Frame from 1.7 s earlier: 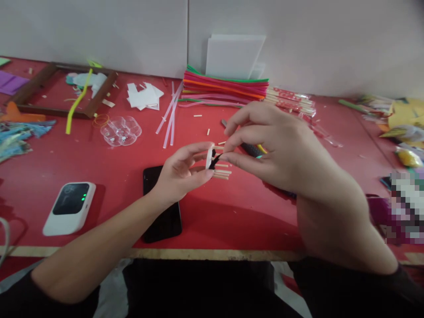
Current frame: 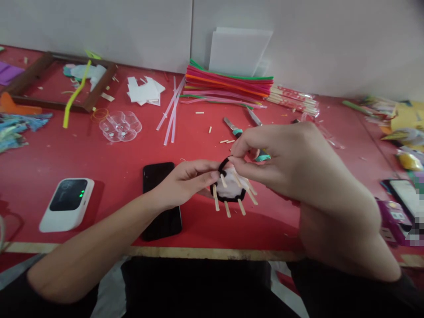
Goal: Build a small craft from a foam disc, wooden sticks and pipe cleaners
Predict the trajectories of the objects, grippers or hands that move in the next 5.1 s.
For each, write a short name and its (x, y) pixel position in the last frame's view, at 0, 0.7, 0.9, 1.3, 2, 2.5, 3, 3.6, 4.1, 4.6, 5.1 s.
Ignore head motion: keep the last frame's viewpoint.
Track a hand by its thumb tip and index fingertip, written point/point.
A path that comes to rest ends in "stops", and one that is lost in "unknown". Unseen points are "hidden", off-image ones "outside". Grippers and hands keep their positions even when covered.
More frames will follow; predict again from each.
white foam disc with wooden sticks and black pipe cleaner: (229, 185) (230, 204) (226, 206) (224, 209) (224, 196) (224, 193) (224, 192) (217, 175) (216, 162) (222, 167) (223, 167)
blue hot glue gun: hidden hidden hidden hidden hidden hidden hidden hidden (299, 183) (299, 183) (290, 180)
left hand: (223, 177)/(232, 168) (228, 200)/(231, 191) (224, 203)/(226, 193) (225, 204)/(226, 198) (222, 188)/(220, 184) (218, 185)/(218, 180) (219, 189)/(218, 180) (214, 174)/(214, 170) (210, 165)/(211, 160) (210, 170)/(214, 162) (208, 172)/(214, 162)
right hand: (239, 157)/(239, 166) (230, 182)/(232, 190) (228, 187)/(226, 198) (227, 190)/(236, 199) (228, 176)/(228, 185) (225, 174)/(228, 177) (226, 175)/(228, 179) (230, 165)/(235, 174) (224, 171)/(225, 189) unknown

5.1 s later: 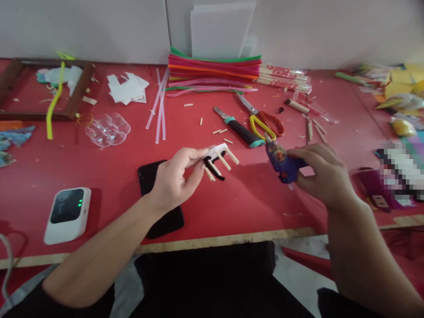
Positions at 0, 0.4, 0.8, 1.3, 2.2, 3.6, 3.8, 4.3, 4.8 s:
blue hot glue gun: (282, 163) (249, 173) (251, 174) (254, 178) (257, 179) (264, 176) (264, 176) (254, 148) (241, 163)
right hand: (293, 168)/(281, 156) (252, 176)/(249, 162) (256, 178)/(251, 170) (256, 179)/(253, 173) (256, 180)/(257, 174) (256, 180)/(261, 171) (256, 179)/(260, 171) (263, 161)/(257, 145) (260, 163)/(240, 152)

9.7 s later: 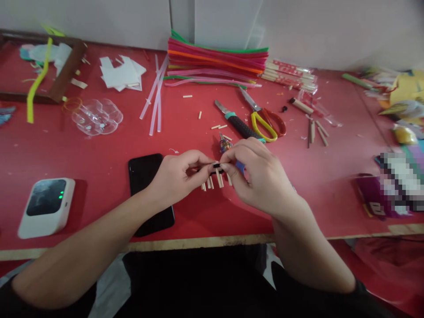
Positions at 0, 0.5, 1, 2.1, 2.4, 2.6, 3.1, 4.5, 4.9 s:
white foam disc with wooden sticks and black pipe cleaner: (215, 171) (213, 171) (213, 168) (207, 157) (211, 154) (211, 152) (210, 149) (214, 155) (214, 155)
left hand: (212, 168)/(212, 169) (213, 171)/(210, 169) (210, 165)/(204, 166) (203, 151)/(194, 155) (209, 153)/(197, 154) (209, 156)/(195, 153) (210, 160)/(196, 152) (210, 181)/(214, 139) (210, 183)/(210, 143)
right hand: (229, 162)/(224, 169) (226, 164)/(221, 168) (222, 158)/(221, 161) (215, 160)/(205, 152) (214, 164)/(209, 154) (217, 169)/(210, 155) (209, 168)/(210, 152) (219, 167)/(220, 161) (220, 167)/(215, 164)

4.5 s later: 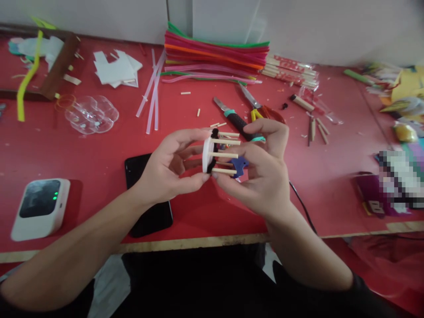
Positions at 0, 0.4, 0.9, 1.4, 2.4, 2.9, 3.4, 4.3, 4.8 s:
white foam disc with wooden sticks and black pipe cleaner: (213, 155) (212, 155) (209, 154) (221, 161) (204, 155) (201, 157) (201, 150) (196, 158) (193, 158)
left hand: (209, 181)/(212, 138) (208, 183)/(208, 143) (213, 186)/(201, 145) (209, 189)/(223, 165) (211, 190)/(194, 140) unknown
right hand: (218, 167)/(219, 161) (219, 167)/(214, 163) (222, 169)/(218, 168) (219, 176)/(217, 173) (221, 170)/(220, 169) (218, 172)/(217, 170) (218, 163)/(219, 163) (217, 163)/(215, 166) (216, 162)/(212, 166)

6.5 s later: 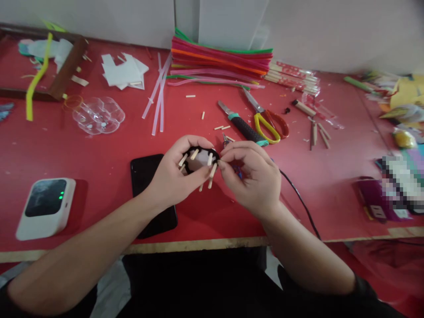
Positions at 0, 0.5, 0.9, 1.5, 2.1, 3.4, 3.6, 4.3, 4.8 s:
white foam disc with wooden sticks and black pipe cleaner: (200, 161) (200, 159) (198, 158) (201, 167) (203, 183) (202, 172) (202, 169) (201, 168) (197, 167)
left hand: (217, 169)/(210, 150) (215, 164)/(206, 146) (213, 162)/(203, 145) (217, 171)/(210, 153) (212, 184)/(219, 170) (219, 172)/(214, 157) (220, 169)/(212, 153) (222, 170)/(213, 152) (213, 175)/(209, 155)
right hand: (224, 162)/(221, 164) (223, 162)/(221, 166) (220, 168)/(216, 169) (218, 169)/(216, 171) (223, 189)/(216, 189) (220, 180)/(221, 171) (220, 182)/(225, 174) (220, 176)/(217, 170) (219, 171)/(213, 173)

